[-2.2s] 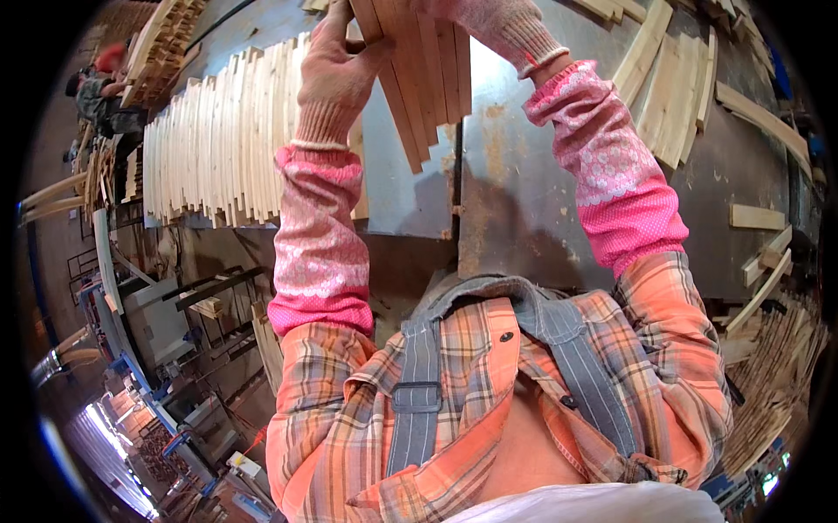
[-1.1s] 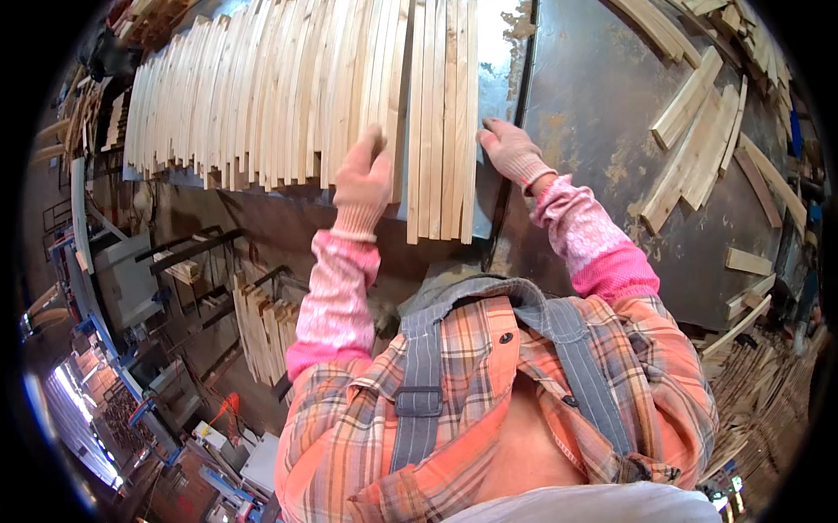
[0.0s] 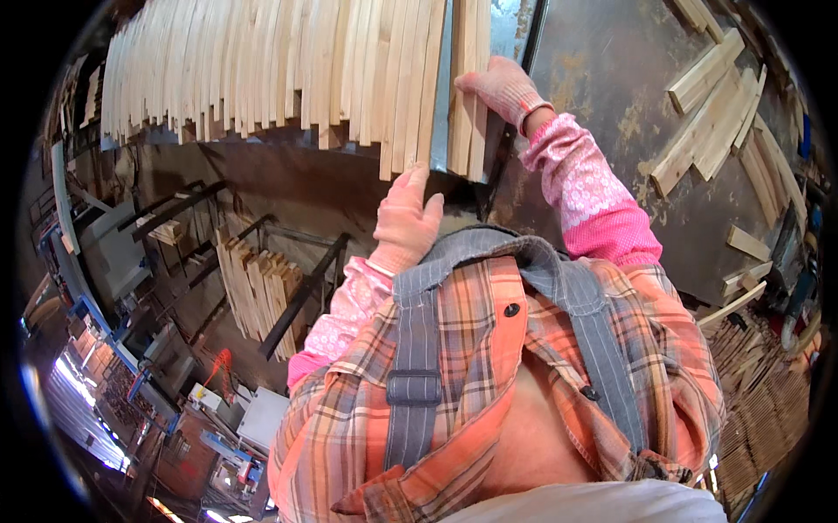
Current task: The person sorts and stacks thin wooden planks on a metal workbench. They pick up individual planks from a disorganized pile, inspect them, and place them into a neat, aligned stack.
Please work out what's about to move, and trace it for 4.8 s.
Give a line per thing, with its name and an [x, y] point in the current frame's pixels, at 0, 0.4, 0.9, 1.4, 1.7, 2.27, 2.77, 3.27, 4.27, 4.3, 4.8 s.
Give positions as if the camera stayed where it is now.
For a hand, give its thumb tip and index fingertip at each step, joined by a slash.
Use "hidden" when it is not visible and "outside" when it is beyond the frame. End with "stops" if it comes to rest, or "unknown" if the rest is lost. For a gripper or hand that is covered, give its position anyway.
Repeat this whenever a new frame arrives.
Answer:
bundle of thin wooden planks: [426, 85] [428, 50] [402, 57] stops
wide tan wooden plank: [463, 85] [449, 48] [460, 25] [431, 83] [326, 120] [272, 185] [211, 267] [243, 277] [247, 269] [246, 271] [239, 272]
left hand: [439, 199]/[420, 165] [452, 191]/[432, 152] [472, 118]/[444, 64] [420, 86]/[394, 47] [341, 196]/[330, 120] [252, 206]/[249, 175] [212, 293]/[206, 286] [261, 297]/[261, 291] [256, 278]/[257, 280] stops
right hand: [461, 80]/[473, 82] [463, 85]/[468, 85] [492, 92]/[492, 92] [460, 80]/[477, 79] [450, 66]/[459, 62] [332, 252]/[304, 206] [333, 226]/[328, 199] [312, 226]/[311, 206] [346, 213]/[348, 190] stops

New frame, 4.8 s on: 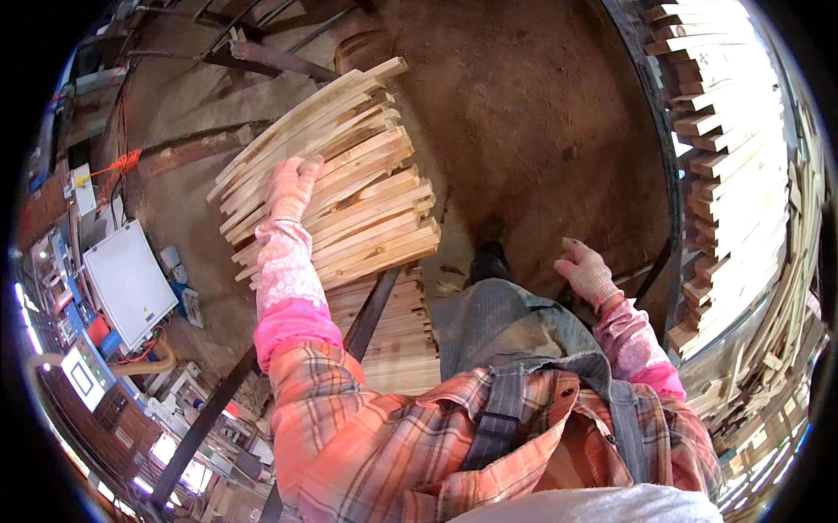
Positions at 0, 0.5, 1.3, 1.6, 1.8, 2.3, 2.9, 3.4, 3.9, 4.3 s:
pale straight wooden plank: hidden hidden [748, 347] [748, 347] [748, 347] [737, 358] [751, 317] [744, 307] [749, 318] [748, 316]
long tan wooden plank: hidden hidden hidden [760, 260] [760, 260] [760, 260] [745, 256] [704, 254] stops
smooth wooden plank: hidden hidden hidden hidden hidden [773, 349] [773, 349] [774, 334] [754, 339] [755, 339]
long knotty wooden plank: hidden hidden hidden [727, 401] [725, 400] [705, 385] stops
left hand: [317, 162]/[302, 163] [324, 161]/[308, 171] [447, 117]/[424, 74] [738, 280]/[748, 270] [747, 340]/[756, 335] [724, 341]/[732, 324] [727, 335]/[724, 323] [722, 320]/[732, 293] [728, 325]/[746, 293] [728, 322]/[746, 293]
right hand: [559, 265]/[566, 241] [544, 253]/[550, 232] [579, 277]/[585, 242] [687, 347]/[698, 337] [700, 383]/[703, 382] [718, 401]/[717, 399] [735, 333]/[743, 318] [744, 339]/[748, 339] [747, 329]/[747, 326] [737, 339]/[740, 338]

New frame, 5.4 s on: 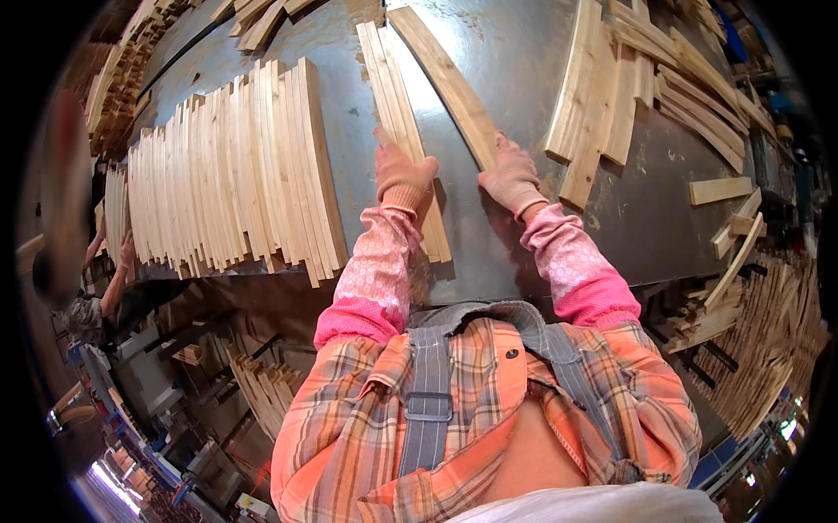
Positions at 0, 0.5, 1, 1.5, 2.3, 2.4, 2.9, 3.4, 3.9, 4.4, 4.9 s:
pale straight wooden plank: [393, 137] [394, 138] [396, 135] [320, 161] hidden hidden hidden hidden hidden hidden hidden
long tan wooden plank: [403, 135] [407, 132] [411, 128] [329, 157] hidden hidden hidden hidden hidden hidden hidden
smooth wooden plank: [412, 132] [405, 144] [406, 147] [344, 164] hidden hidden hidden hidden hidden hidden hidden
long grainy wooden plank: [456, 94] [450, 132] [447, 139] [355, 160] hidden hidden hidden hidden hidden hidden hidden
light wooden plank: hidden hidden hidden hidden [629, 24] [629, 24] [648, 32] [617, 70] [413, 164] [432, 149] [428, 141]
knotted wooden plank: hidden hidden hidden hidden hidden hidden hidden [609, 64] [452, 190] [488, 167] [488, 167]
broad brownish wooden plank: hidden hidden hidden hidden [649, 43] [649, 43] [648, 61] [628, 110] [539, 156] [504, 151] [547, 143]
left hand: [428, 163]/[373, 132] [428, 160]/[372, 130] [431, 157]/[372, 126] [371, 180]/[343, 158] outside outside [621, 48]/[601, 47] [581, 153]/[568, 123] [404, 187]/[411, 182] [470, 186]/[454, 172] [447, 184]/[429, 162]
right hand: [479, 172]/[490, 145] [477, 224]/[474, 210] [463, 223]/[457, 208] [368, 267]/[377, 248] [679, 78]/[652, 75] [677, 68]/[660, 69] [621, 82]/[629, 56] [613, 122]/[592, 115] [517, 203]/[503, 198] [512, 229]/[533, 205] [545, 230]/[562, 211]

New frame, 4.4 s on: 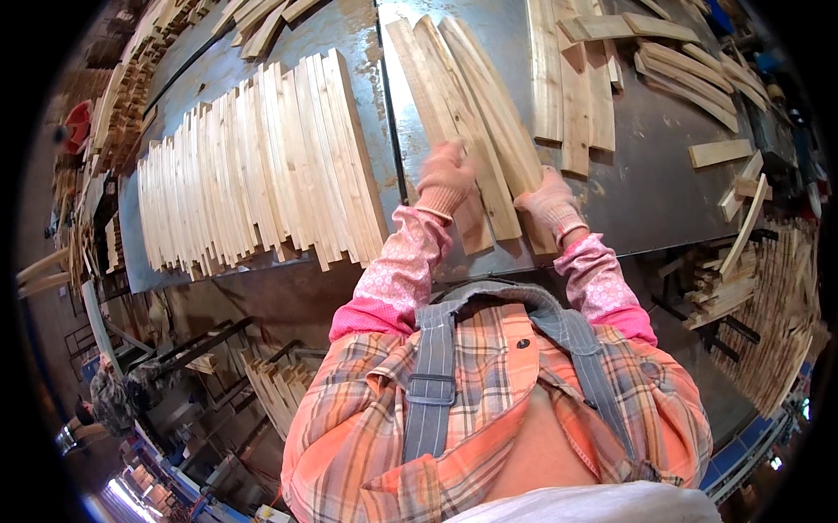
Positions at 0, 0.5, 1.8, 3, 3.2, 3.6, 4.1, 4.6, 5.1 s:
light wooden plank: [435, 124] [431, 120] [392, 142] [390, 128] [403, 118] [391, 120] [361, 138] stops
knotted wooden plank: [474, 131] [474, 131] [474, 131] [474, 131] [449, 120] [418, 110] [390, 127] [371, 142] [355, 127]
broad brownish wooden plank: [504, 124] [543, 110] [517, 104] [464, 117] [496, 108] outside hidden hidden hidden
pale flat wooden plank: [600, 92] [600, 92] [600, 92] [600, 92] [600, 92] [600, 92] [593, 82] [459, 133] [386, 129]
left hand: [475, 159]/[458, 149] [453, 162]/[434, 144] [408, 159]/[406, 157] [402, 148]/[392, 146] [451, 149]/[388, 139] [422, 154]/[379, 142] [397, 180]/[368, 163] [402, 172]/[373, 156] [416, 179]/[378, 155]
right hand: [520, 201]/[539, 177] [552, 196]/[567, 179] [554, 183]/[533, 173] [496, 212]/[489, 207] [516, 200]/[508, 198] outside [583, 130]/[607, 119] [482, 206]/[492, 183] [409, 148]/[414, 160]

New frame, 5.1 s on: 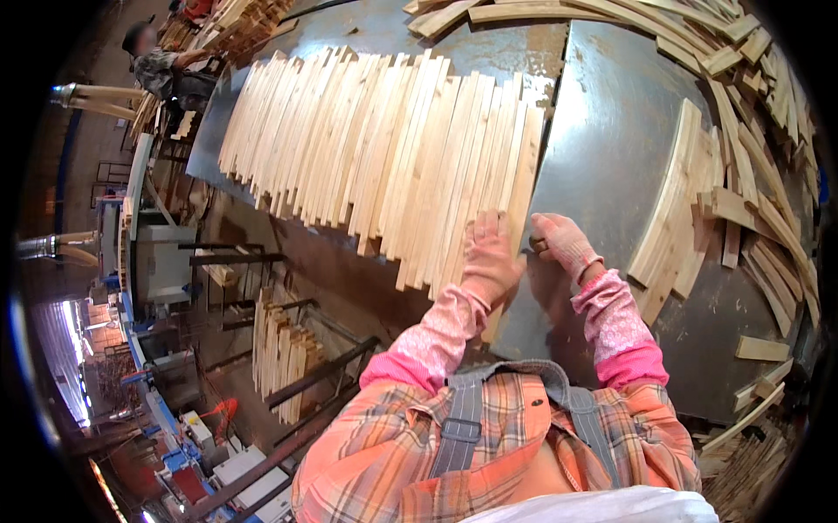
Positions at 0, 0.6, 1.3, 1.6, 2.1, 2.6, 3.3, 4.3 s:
pale flat wooden plank: [522, 196] [440, 179] hidden hidden hidden hidden hidden hidden
straight tan wooden plank: hidden [650, 93] [650, 93] [680, 179] [610, 143] [592, 187] [527, 202] [457, 177]
wide light wooden plank: hidden hidden [744, 216] [743, 211] [650, 272] [622, 253] [553, 227] [475, 201]
left hand: [523, 254]/[502, 214] [437, 214]/[433, 192] [611, 166]/[606, 122] [618, 196]/[622, 160] [582, 178]/[580, 168] [574, 220]/[568, 202] [517, 211]/[523, 207] [480, 211]/[470, 193]
right hand: [532, 224]/[530, 235] [428, 207]/[440, 207] [720, 218]/[711, 227] [730, 205]/[721, 199] [606, 292]/[612, 289] [551, 307]/[597, 299] [518, 299]/[545, 277] [478, 270]/[470, 275]

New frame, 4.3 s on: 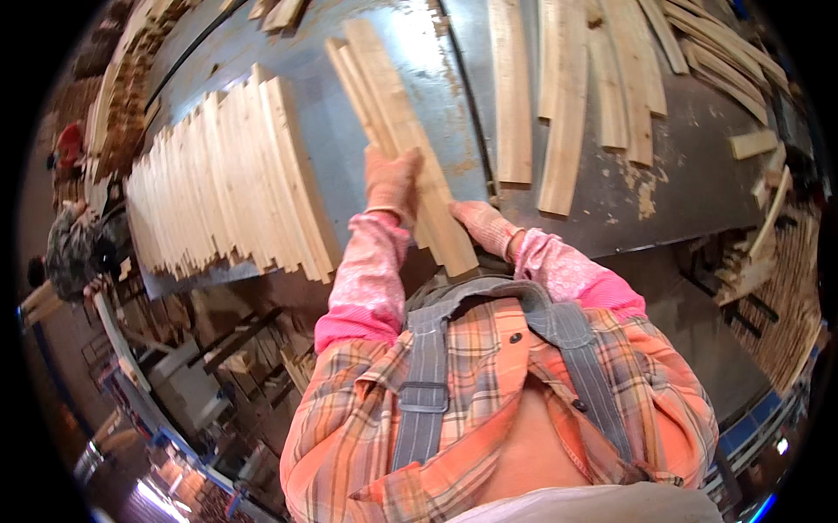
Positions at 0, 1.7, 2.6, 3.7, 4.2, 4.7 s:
straight tan wooden plank: [373, 131] [358, 148] [290, 146] [299, 146] stops
wide light wooden plank: [406, 144] [375, 143] [307, 139] [319, 137] stops
flat blond wooden plank: hidden hidden [352, 94] [374, 64] [475, 52] [489, 53]
flat tan wooden plank: hidden hidden [383, 24] [383, 24] [383, 24] [414, 45]
slender pale wooden plank: hidden hidden [495, 38] [523, 54] [529, 42] [541, 39]
left hand: [418, 150]/[397, 140] [396, 165]/[344, 156] [350, 176]/[317, 168] [431, 117]/[390, 117] [497, 100]/[475, 95] [431, 101]/[420, 101]
right hand: [452, 209]/[448, 218] [463, 168]/[473, 139] [501, 124]/[523, 95] [557, 154]/[565, 111] [554, 131]/[577, 91] [566, 115]/[559, 101]

